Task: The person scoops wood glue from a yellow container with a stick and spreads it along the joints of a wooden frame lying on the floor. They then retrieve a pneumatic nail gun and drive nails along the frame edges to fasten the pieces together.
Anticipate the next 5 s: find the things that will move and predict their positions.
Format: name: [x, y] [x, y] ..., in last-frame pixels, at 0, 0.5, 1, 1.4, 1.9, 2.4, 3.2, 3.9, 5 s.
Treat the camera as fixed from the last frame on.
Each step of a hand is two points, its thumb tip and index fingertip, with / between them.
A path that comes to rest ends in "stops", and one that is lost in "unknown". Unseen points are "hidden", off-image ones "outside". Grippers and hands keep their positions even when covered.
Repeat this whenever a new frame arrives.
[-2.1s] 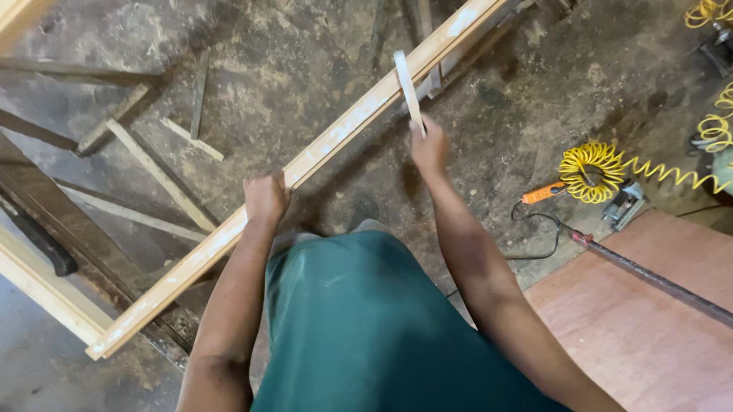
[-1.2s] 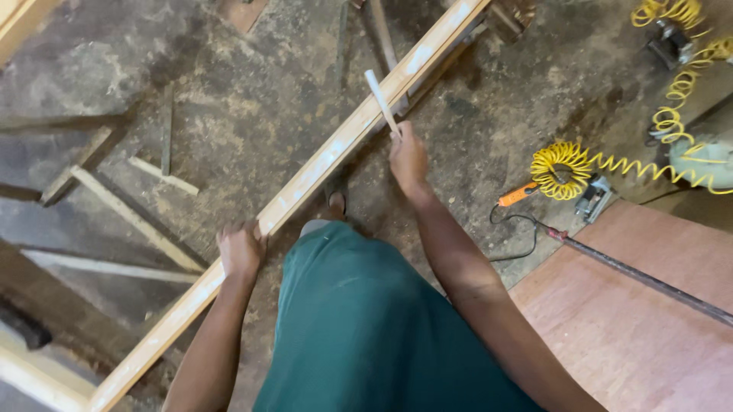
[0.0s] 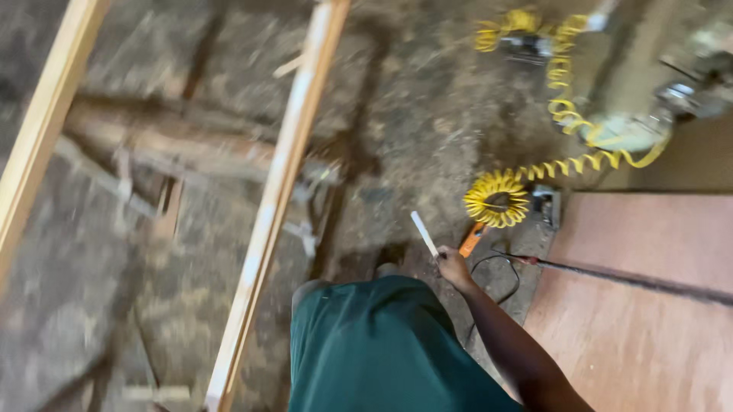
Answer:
pneumatic nail gun: [526, 47] [526, 47] [526, 47] [526, 47] [526, 47] [530, 58] outside outside outside
yellow coiled air hose: [561, 167] [561, 167] [561, 167] [561, 167] [561, 167] [561, 167] [584, 80] [646, 35] [668, 37]
left hand: [172, 376]/[148, 375] [335, 181]/[337, 192] [448, 30]/[434, 42] outside outside outside outside outside outside
right hand: [428, 248]/[428, 246] [468, 234]/[466, 238] [534, 118]/[542, 118] outside [557, 6]/[551, 14] [543, 34]/[542, 45] outside outside outside

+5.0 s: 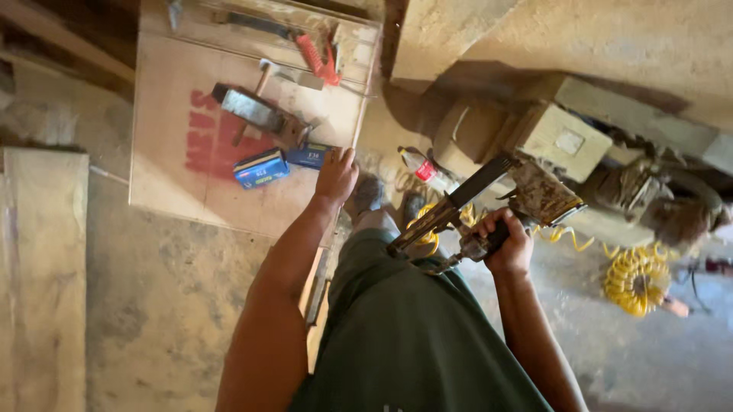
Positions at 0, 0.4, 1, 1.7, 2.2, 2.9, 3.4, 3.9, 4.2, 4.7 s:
pneumatic nail gun: [504, 206] [507, 252] [608, 408] outside outside outside outside outside outside outside
silver strip of nails: hidden [392, 172] [621, 354] outside outside outside outside outside hidden hidden
yellow coiled air hose: [578, 243] [583, 240] [716, 352] outside outside outside outside outside outside outside
left hand: [359, 167]/[355, 165] [398, 173]/[399, 171] [640, 363]/[657, 357] outside outside outside outside outside outside outside
right hand: [510, 214]/[498, 221] [517, 259]/[503, 264] outside/[578, 407] outside outside outside outside outside outside outside

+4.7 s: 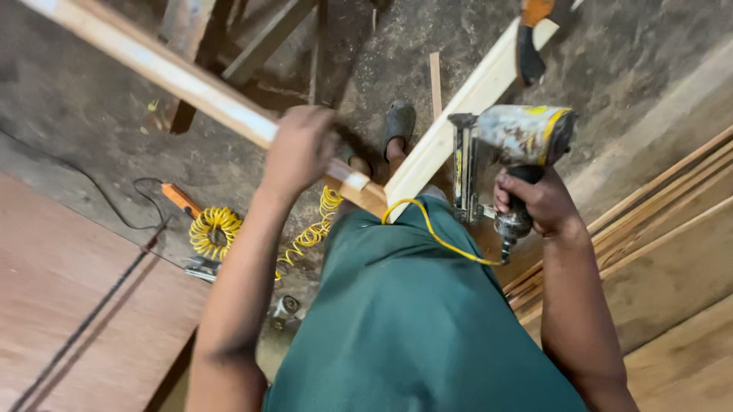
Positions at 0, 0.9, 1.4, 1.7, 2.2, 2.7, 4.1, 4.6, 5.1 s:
pneumatic nail gun: [510, 154] [565, 46] outside outside outside stops
long thin wooden strip: [172, 78] [172, 78] [172, 78] [172, 78] [172, 78] [223, 117] outside outside [69, 0]
yellow coiled air hose: [292, 252] [275, 274] [275, 266] [274, 264] [263, 273] stops
left hand: [330, 141]/[331, 119] [322, 193]/[311, 181] [315, 210]/[303, 200] [316, 205]/[305, 195] [284, 190]/[269, 180] [301, 156]/[297, 146] [292, 117]/[317, 107] [319, 129]/[346, 119] [318, 141]/[339, 129]
right hand: [501, 178]/[505, 178] [541, 119]/[548, 96] outside outside outside [332, 148]/[331, 160] [325, 122]/[329, 119] [362, 138]/[366, 133] [359, 135]/[364, 142]

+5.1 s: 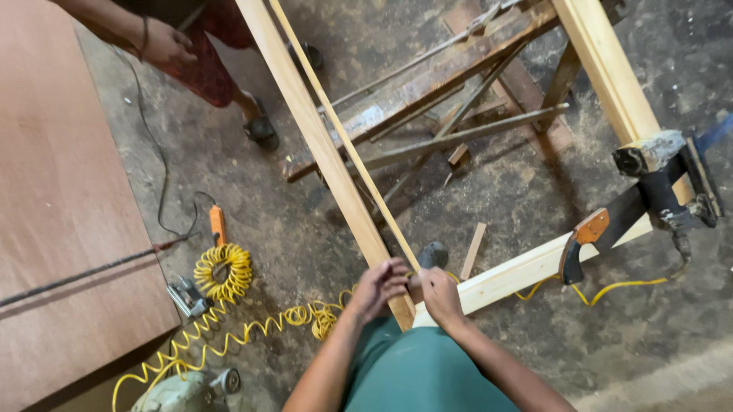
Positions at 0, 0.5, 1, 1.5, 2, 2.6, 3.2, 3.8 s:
long thin wooden strip: [341, 132] [381, 235] [380, 243] [351, 185] [384, 255] [385, 271] [387, 277] [385, 278]
left hand: [384, 255]/[402, 255] [378, 259]/[372, 248] [403, 280]/[387, 266] [402, 266]/[387, 251] [402, 279]/[388, 264] [400, 282]/[384, 268] stops
right hand: [417, 267]/[416, 274] [397, 260]/[394, 261] [396, 273]/[395, 270] [395, 287]/[389, 269] [399, 304]/[400, 292] [411, 323]/[408, 308] [408, 321]/[411, 309] [406, 321]/[407, 303]

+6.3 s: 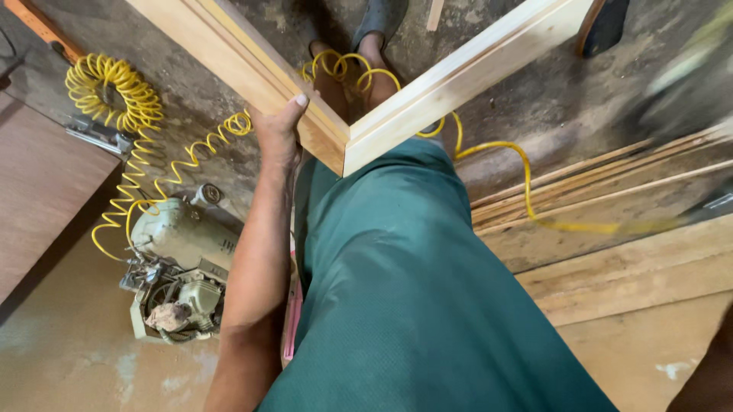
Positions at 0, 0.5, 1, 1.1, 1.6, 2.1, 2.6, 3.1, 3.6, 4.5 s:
pneumatic nail gun: [687, 86] [428, 123] [426, 123] [426, 124] [426, 123] [427, 124] [444, 122] [436, 123] [412, 141] [406, 120]
long thin wooden strip: [273, 66] [280, 77] [291, 80] [289, 81] [295, 84] [292, 84] [287, 82] [269, 56] [288, 78] [266, 69]
yellow coiled air hose: [183, 162] [189, 150] [180, 143] [179, 144] [179, 146] [183, 147] [180, 148] [146, 159] [133, 135] [150, 116]
left hand: [303, 99]/[286, 76] [307, 105]/[291, 84] [315, 104]/[302, 85] [314, 105]/[298, 85] [313, 105]/[298, 85] [311, 106]/[293, 85] [310, 106]/[296, 86] [257, 54]/[241, 33] [273, 66]/[248, 39] [265, 76]/[249, 52]
right hand: [686, 50]/[645, 16] [437, 126]/[414, 135] [431, 124]/[414, 133] [432, 124]/[419, 133] [431, 125]/[415, 135] [431, 125]/[418, 134] [457, 126]/[430, 132] [445, 135]/[420, 134] [415, 159]/[396, 150] [420, 121]/[394, 128]

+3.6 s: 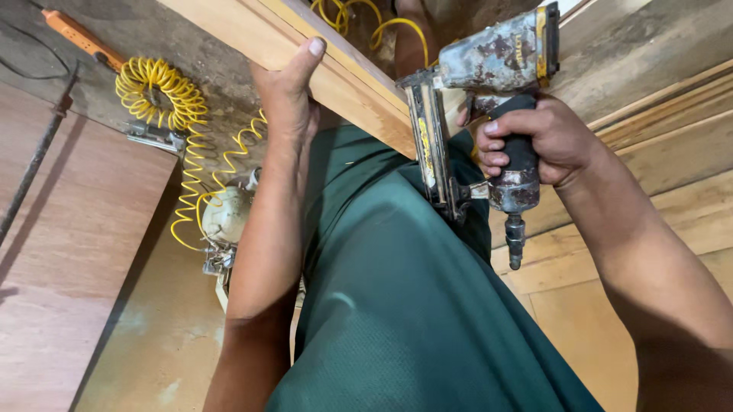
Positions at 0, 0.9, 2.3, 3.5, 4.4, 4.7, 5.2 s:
pneumatic nail gun: [487, 109] [478, 84] [490, 100] [447, 41] [446, 43] [451, 41] [423, 17]
long thin wooden strip: [332, 55] [309, 50] [306, 55] [291, 31] [275, 36] [272, 38] [268, 20]
yellow coiled air hose: [200, 160] [208, 145] [218, 143] [169, 144] [168, 126] [161, 129] [134, 134]
left hand: [316, 46]/[284, 19] [310, 59]/[288, 34] [307, 66]/[279, 39] outside [233, 13]/outside [233, 15]/outside outside
right hand: [493, 130]/[466, 122] [497, 83]/[463, 96] [498, 104]/[476, 114] [469, 23]/[435, 51] [468, 24]/[437, 49] [477, 26]/[450, 55] outside/[410, 26]

